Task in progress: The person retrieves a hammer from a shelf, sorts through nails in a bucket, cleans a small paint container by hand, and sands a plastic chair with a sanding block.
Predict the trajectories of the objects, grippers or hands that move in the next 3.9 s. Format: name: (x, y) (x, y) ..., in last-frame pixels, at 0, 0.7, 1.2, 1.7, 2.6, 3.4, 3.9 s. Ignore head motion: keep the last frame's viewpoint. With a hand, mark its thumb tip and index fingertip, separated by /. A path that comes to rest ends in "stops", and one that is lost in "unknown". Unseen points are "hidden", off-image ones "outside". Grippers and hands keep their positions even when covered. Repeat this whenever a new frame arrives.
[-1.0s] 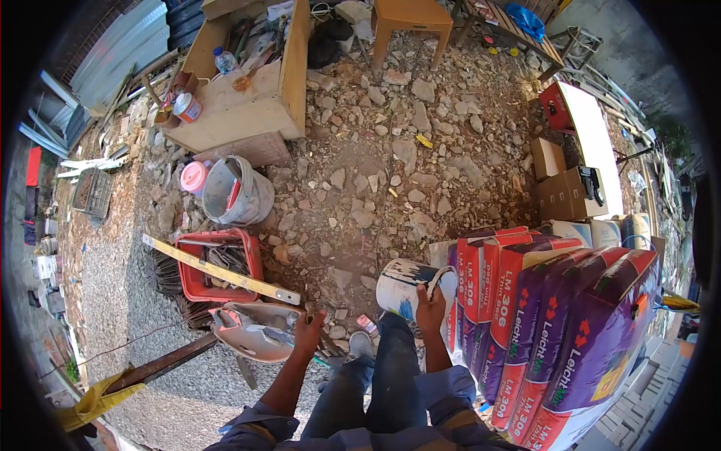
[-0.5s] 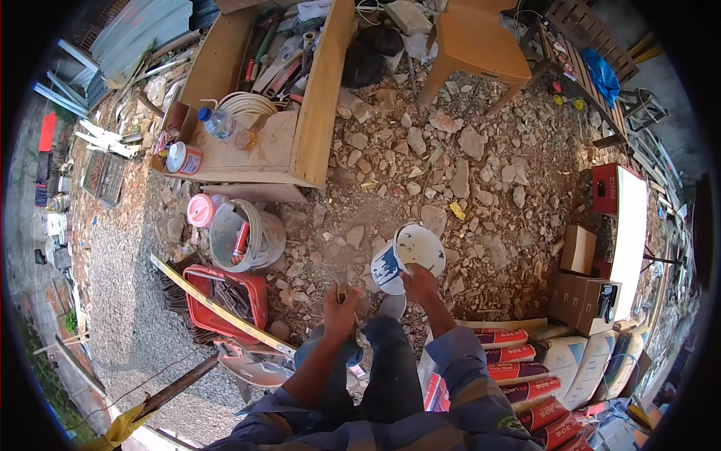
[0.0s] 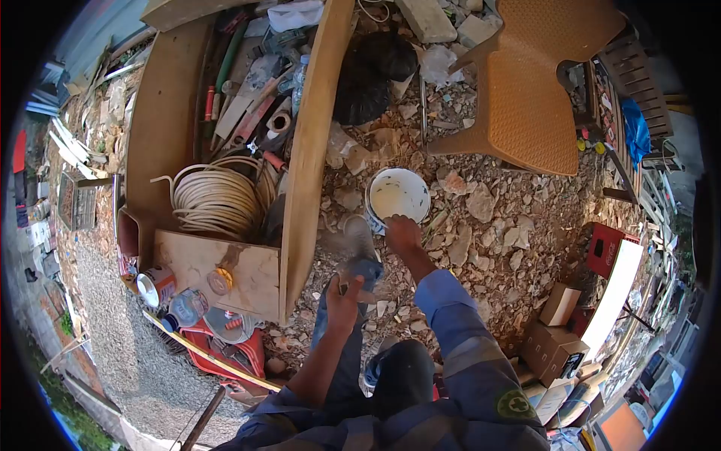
small white paint bucket: (397, 200) (397, 152) stops
claw hammer: (342, 271) (372, 195) (440, 126) (493, 69) (500, 62) (497, 53) (500, 51)
left hand: (358, 278)/(354, 283) (377, 181)/(374, 189) (425, 108)/(438, 123) (422, 56)/(416, 62) (433, 43)/(424, 51) outside outside
right hand: (387, 234)/(387, 231) (450, 105)/(449, 93) (461, 113)/(448, 102) (488, 75)/(502, 74) (492, 59)/(514, 65) (490, 48)/(510, 57) (492, 47)/(509, 58)

